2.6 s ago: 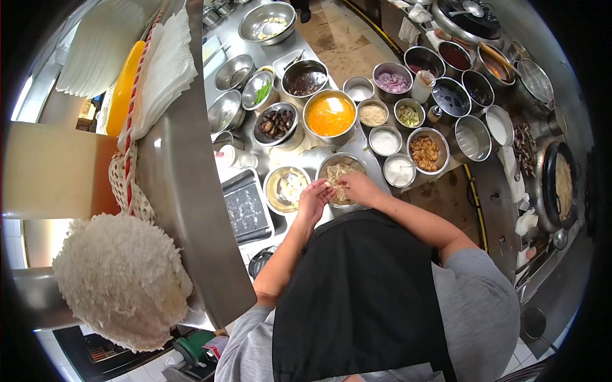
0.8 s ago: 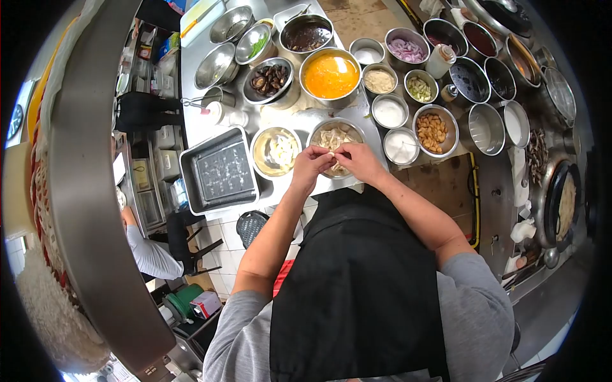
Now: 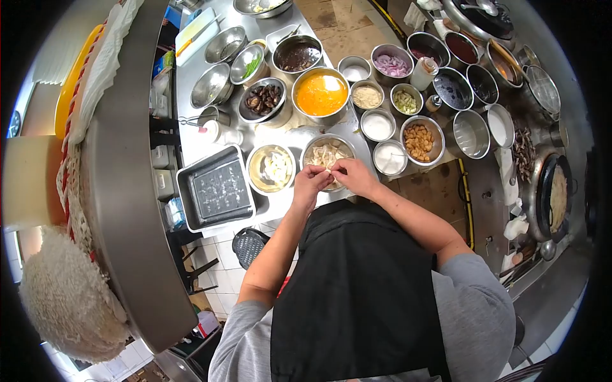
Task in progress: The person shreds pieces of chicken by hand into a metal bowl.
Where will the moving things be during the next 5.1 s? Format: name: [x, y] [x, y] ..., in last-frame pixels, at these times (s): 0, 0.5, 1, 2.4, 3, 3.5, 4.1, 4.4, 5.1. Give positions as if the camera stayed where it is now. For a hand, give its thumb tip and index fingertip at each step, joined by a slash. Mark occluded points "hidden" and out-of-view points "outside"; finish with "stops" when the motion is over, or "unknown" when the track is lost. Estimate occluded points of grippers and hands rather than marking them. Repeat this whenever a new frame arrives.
small pale chicken piece: [328, 171] [326, 171] [320, 168] hidden [304, 197] [315, 185] [322, 172] [324, 169] [318, 167]
left hand: [326, 172]/[324, 170] [324, 172]/[321, 169] [318, 171]/[317, 162] [309, 187]/[311, 179] [301, 198]/[302, 191] [314, 186]/[313, 180] [321, 176]/[321, 168] [326, 174]/[322, 165] [319, 173]/[317, 163]
right hand: [335, 173]/[334, 171] [332, 170]/[334, 169] [331, 166]/[333, 166] [329, 175]/[329, 170] [325, 178]/[325, 175] [321, 191]/[322, 186] [332, 171]/[331, 169] [331, 169]/[330, 167] [323, 167]/[323, 168]

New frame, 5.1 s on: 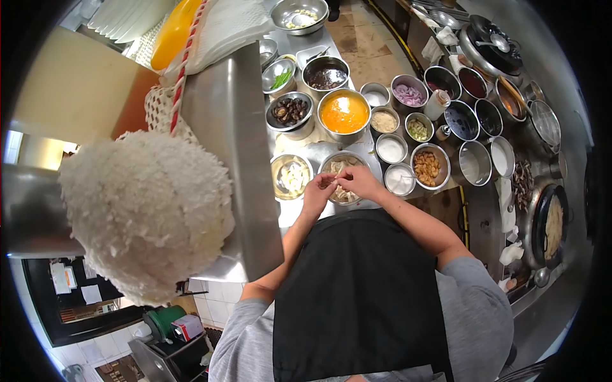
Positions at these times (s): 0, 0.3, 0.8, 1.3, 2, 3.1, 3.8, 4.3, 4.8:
small pale chicken piece: [336, 180] [335, 182] [335, 182] [335, 183] [331, 178] [309, 174] hidden hidden hidden
left hand: [336, 185]/[335, 176] [335, 186]/[334, 178] [335, 186]/[334, 177] [335, 186]/[334, 175] [327, 181]/[330, 171] [308, 177]/[310, 170] [332, 201]/[333, 189] stops

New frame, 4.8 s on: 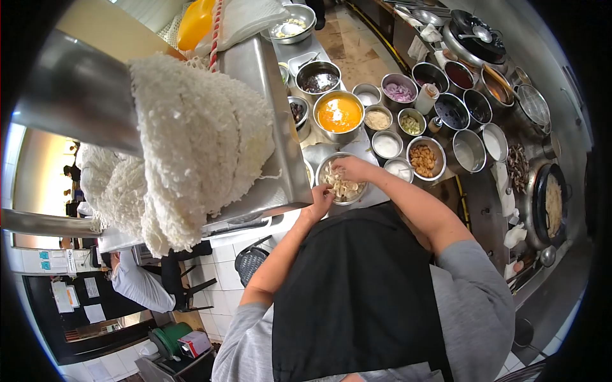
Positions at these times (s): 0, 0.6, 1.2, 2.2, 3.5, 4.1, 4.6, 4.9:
left hand: [332, 195]/[330, 187] [339, 185]/[338, 176] [334, 181]/[335, 175] [336, 183]/[338, 179] [334, 178]/[335, 177] [336, 180]/[337, 176] [330, 179]/[330, 174] [342, 185]/[338, 180]
right hand: [344, 177]/[336, 169] [344, 183]/[334, 167] [342, 180]/[342, 178] [340, 180]/[343, 180] [349, 177]/[350, 177] stops

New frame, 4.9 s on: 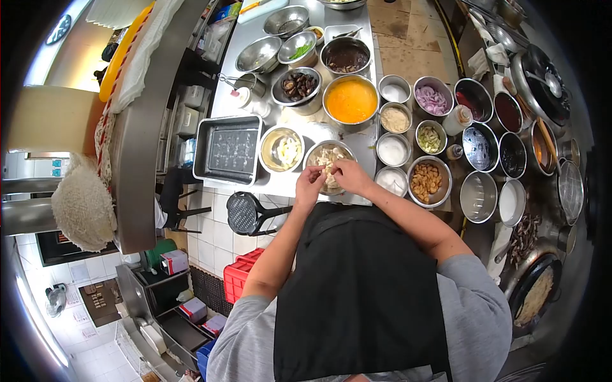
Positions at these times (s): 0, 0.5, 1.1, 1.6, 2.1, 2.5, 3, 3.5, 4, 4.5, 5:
pale chicken strip: [325, 171] [329, 169] [329, 171] [328, 172] [317, 165] [311, 161] [314, 165] stops
left hand: [325, 176]/[324, 169] [326, 175]/[326, 168] [328, 176]/[326, 172] [327, 177]/[326, 173] [310, 165]/[315, 160] [307, 160]/[314, 156] [309, 163]/[317, 159] [315, 168]/[324, 161] [316, 168]/[322, 163] [314, 166]/[317, 159] [316, 171]/[317, 162]
right hand: [334, 173]/[335, 172] [332, 171]/[334, 173] [331, 174]/[332, 176] [330, 173]/[332, 174] [328, 167]/[329, 169] [325, 169]/[326, 171] [324, 168]/[326, 166] [321, 167]/[322, 168] [322, 168]/[323, 169] [331, 168]/[333, 168] [321, 169]/[322, 173]

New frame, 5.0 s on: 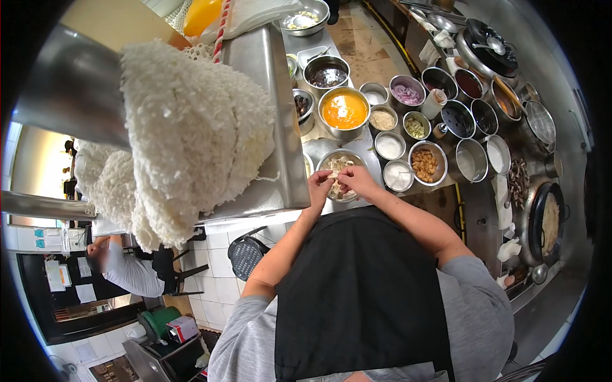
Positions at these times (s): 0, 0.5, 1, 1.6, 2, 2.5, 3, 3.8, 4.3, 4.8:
left hand: [333, 180]/[331, 172] [331, 179]/[331, 172] [330, 177]/[331, 169] [332, 181]/[332, 172] [335, 181]/[335, 174] [335, 180]/[334, 175] [338, 181]/[335, 180] outside outside outside

